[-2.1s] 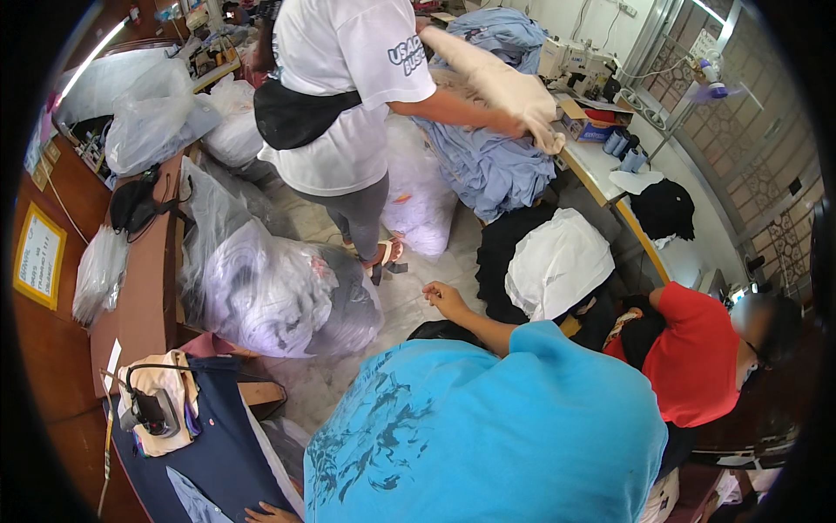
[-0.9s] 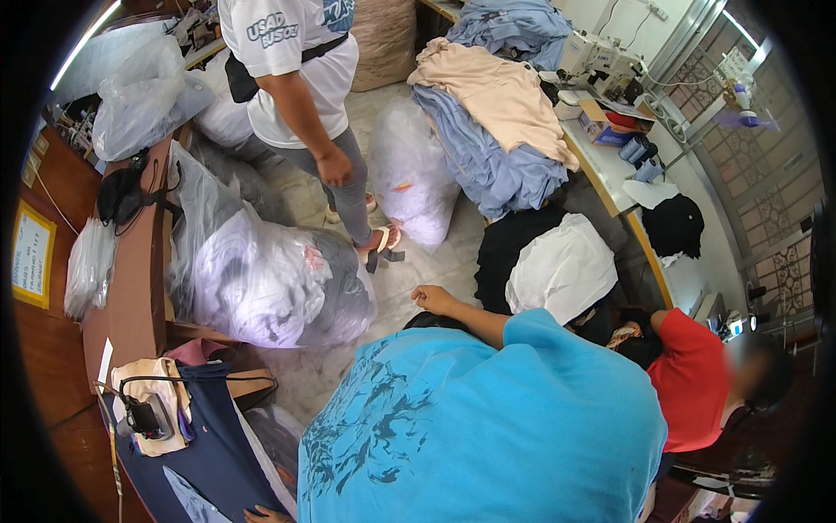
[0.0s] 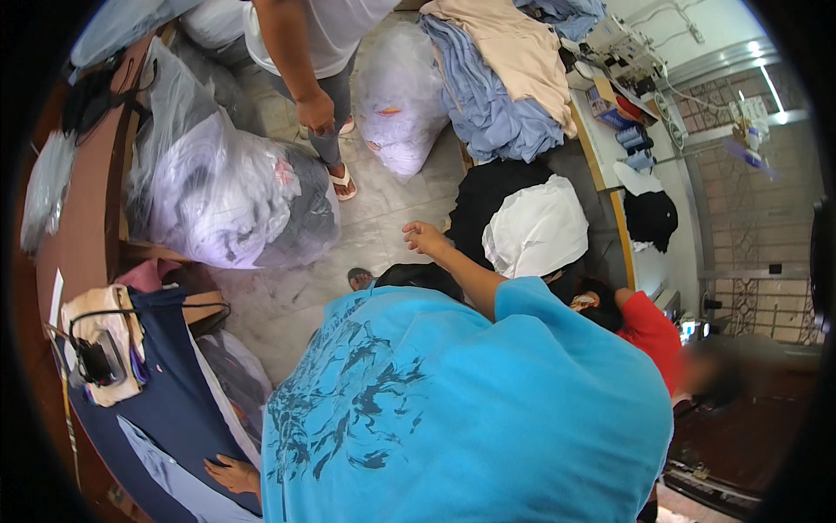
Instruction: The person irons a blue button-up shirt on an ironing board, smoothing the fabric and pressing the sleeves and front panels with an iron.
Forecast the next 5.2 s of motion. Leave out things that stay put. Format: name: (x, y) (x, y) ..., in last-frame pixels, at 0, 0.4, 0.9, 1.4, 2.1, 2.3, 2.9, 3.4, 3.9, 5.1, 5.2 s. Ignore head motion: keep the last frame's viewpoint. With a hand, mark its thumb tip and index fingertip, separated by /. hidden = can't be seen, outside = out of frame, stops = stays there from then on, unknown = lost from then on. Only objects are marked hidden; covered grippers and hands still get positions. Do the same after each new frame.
light blue button-up shirt: (176, 486) (176, 486) (176, 486) (176, 486) outside outside outside outside outside outside outside
left hand: (214, 454)/(203, 461) (216, 452)/(204, 456) (222, 449)/(209, 451) (226, 446)/(215, 442) (262, 507)/(257, 509) (210, 494)/(202, 494) (165, 460)/(161, 463) (174, 460)/(166, 464) (214, 487)/(207, 482) (186, 468)/(176, 478) (181, 464)/(169, 472)
right hand: (406, 237)/(403, 232) (423, 260)/(420, 255) (401, 276)/(415, 244) (205, 413)/(190, 413) (160, 448)/(159, 441) (137, 418)/(132, 412) (177, 441)/(171, 447) (135, 434)/(136, 432) (142, 432)/(141, 430) (146, 443)/(145, 450) (147, 450)/(149, 458)

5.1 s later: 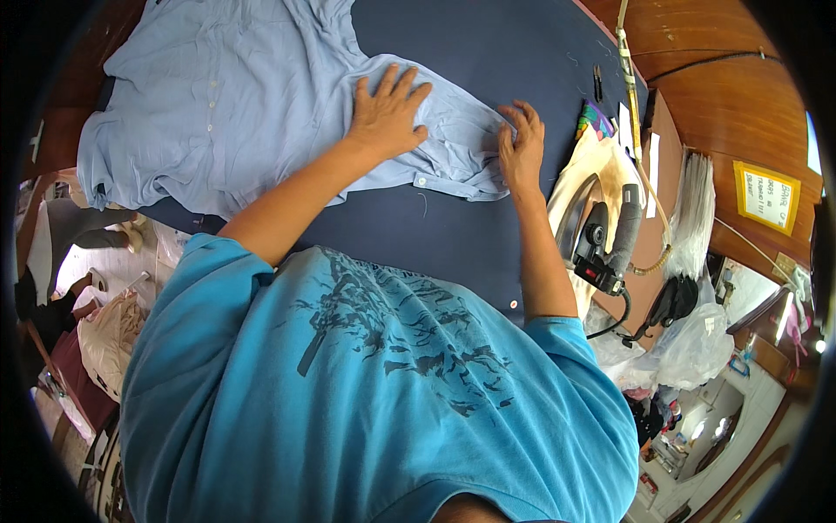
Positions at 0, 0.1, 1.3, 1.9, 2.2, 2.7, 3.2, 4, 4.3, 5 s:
light blue button-up shirt: (255, 105) (254, 106) (258, 106) (257, 118) (257, 118) (255, 121) (257, 126) (253, 92) (253, 78) (295, 130)
steam iron with grey handle: (597, 238) (597, 238) (597, 238) (594, 237) (587, 207) (468, 104) (456, 134) (452, 147) (475, 129) (449, 160)
left hand: (421, 124)/(430, 84) (435, 131)/(447, 93) (428, 126)/(435, 83) (388, 176)/(402, 136) (399, 196)/(411, 162) (405, 180)/(426, 157) (388, 179)/(396, 171) (416, 66)/(414, 55) (411, 67)/(408, 58) (355, 56)/(355, 50)
right hand: (503, 130)/(501, 109) (498, 119)/(492, 100) (460, 151)/(460, 116) (618, 205)/(642, 207) (603, 188)/(622, 169) (460, 71)/(478, 47) (444, 105)/(476, 91) (451, 138)/(474, 118) (467, 96)/(496, 91) (457, 163)/(468, 130)

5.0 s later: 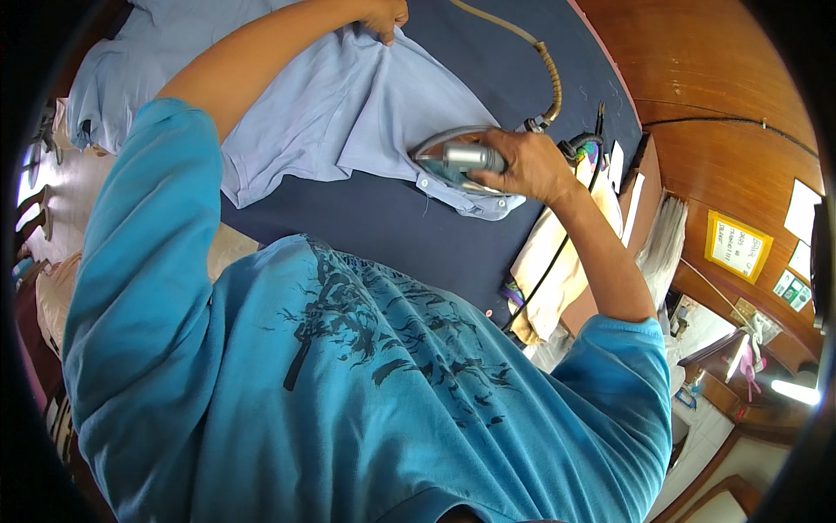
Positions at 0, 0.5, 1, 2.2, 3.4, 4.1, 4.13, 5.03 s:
light blue button-up shirt: (294, 105) (288, 107) (272, 37) (280, 70) (287, 34) (367, 84) (368, 82) (370, 105)
steam iron with grey handle: (464, 163) (469, 119) (593, 192) hidden hidden (582, 239) stops
left hand: (380, 41)/(379, 35) (377, 39)/(382, 24) (430, 75)/(434, 57) (94, 134)/(109, 116) unknown
right hand: (469, 167)/(482, 138) (462, 79)/(488, 70) (605, 162)/(620, 149) (200, 19)/(173, 7) (686, 60)/(693, 39) (475, 155)/(491, 157) (487, 156)/(499, 155) (435, 251)/(460, 240)

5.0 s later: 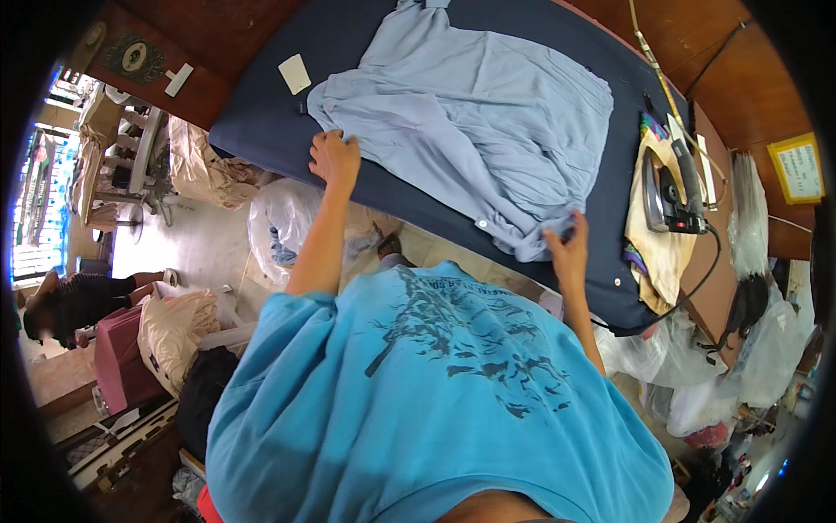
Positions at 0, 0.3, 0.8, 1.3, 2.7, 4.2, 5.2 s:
light blue button-up shirt: (477, 131) (471, 136) (429, 126) (427, 139) (415, 134) (444, 151) (451, 153)
left hand: (350, 137)/(331, 128) (298, 155)/(296, 147) (312, 145)/(302, 133) (355, 134)/(358, 125) (298, 188)/(285, 192) (379, 23)/(370, 21) (284, 132)/(266, 128)
right hand: (557, 227)/(575, 215) (588, 248)/(593, 242) (481, 130)/(477, 122) (411, 74)/(403, 67) (530, 212)/(538, 187) (596, 97)/(604, 98) (597, 150)/(610, 154)

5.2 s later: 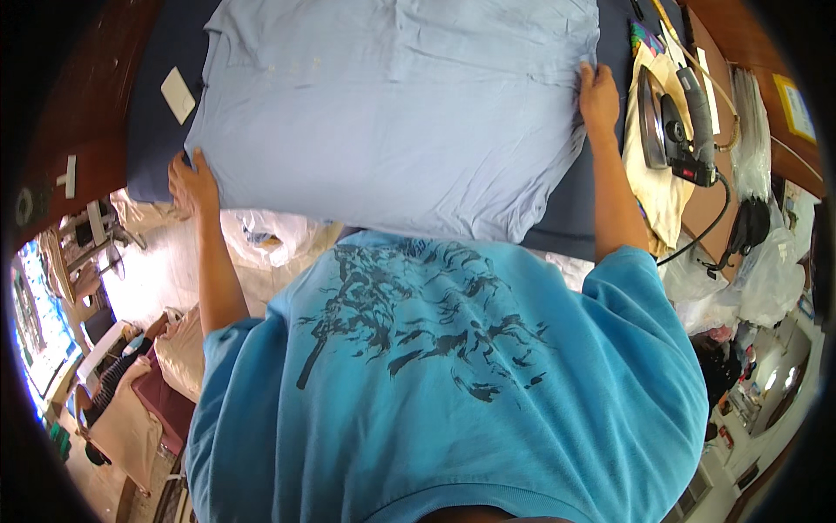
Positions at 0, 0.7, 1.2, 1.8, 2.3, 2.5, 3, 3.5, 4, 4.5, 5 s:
light blue button-up shirt: (392, 111) (388, 96) (406, 72) (374, 67) (374, 53) (390, 61) (394, 61) (382, 64) (380, 64) (362, 50) (365, 43)
steam iron with grey handle: (675, 127) (675, 127) (675, 127) (675, 127) (675, 127) (675, 127) (675, 127) (675, 127) (675, 127) (673, 131) (573, 31)
left hand: (198, 149)/(180, 153) (200, 151)/(191, 157) (208, 144)/(194, 139) (209, 48)/(203, 40) (219, 8)/(219, 0) outside outside (244, 17)/outside (239, 31)/(229, 14) (219, 33)/(214, 42) outside
right hand: (581, 71)/(596, 74) (579, 224)/(589, 222) (596, 240)/(611, 229) (495, 44)/(505, 21) (489, 53)/(501, 27) (541, 6)/outside outside outside (559, 23)/(572, 5) (684, 111)/(701, 106) (573, 10)/outside

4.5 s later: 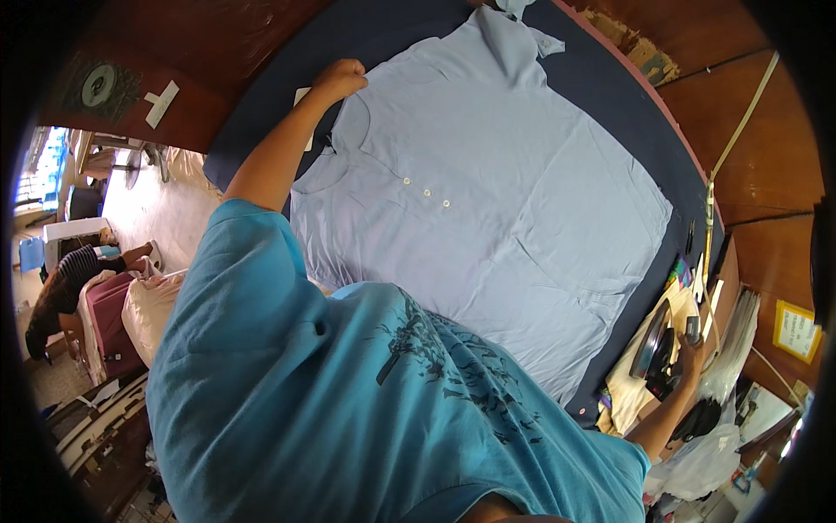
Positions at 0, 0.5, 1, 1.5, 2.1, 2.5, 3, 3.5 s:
light blue button-up shirt: (490, 209) (497, 208) (483, 212) (477, 205) (463, 196) (461, 200) (459, 202) (463, 211)
steam iron with grey handle: (664, 350) (637, 290) (472, 103) (444, 88) (430, 76) (417, 74) (401, 94) (412, 108)
left hand: (374, 77)/(363, 79) (426, 50)/(415, 45) (430, 46)/(423, 45) (378, 77)/(367, 75) (351, 85)/(353, 82) (349, 86)/(348, 84) stops
right hand: (680, 336)/(697, 332) (647, 263)/(674, 252) (464, 61)/(502, 63) (426, 46)/(460, 51) (400, 36)/(431, 34) (383, 41)/(414, 35) (375, 69)/(403, 57) (378, 79)/(409, 65)

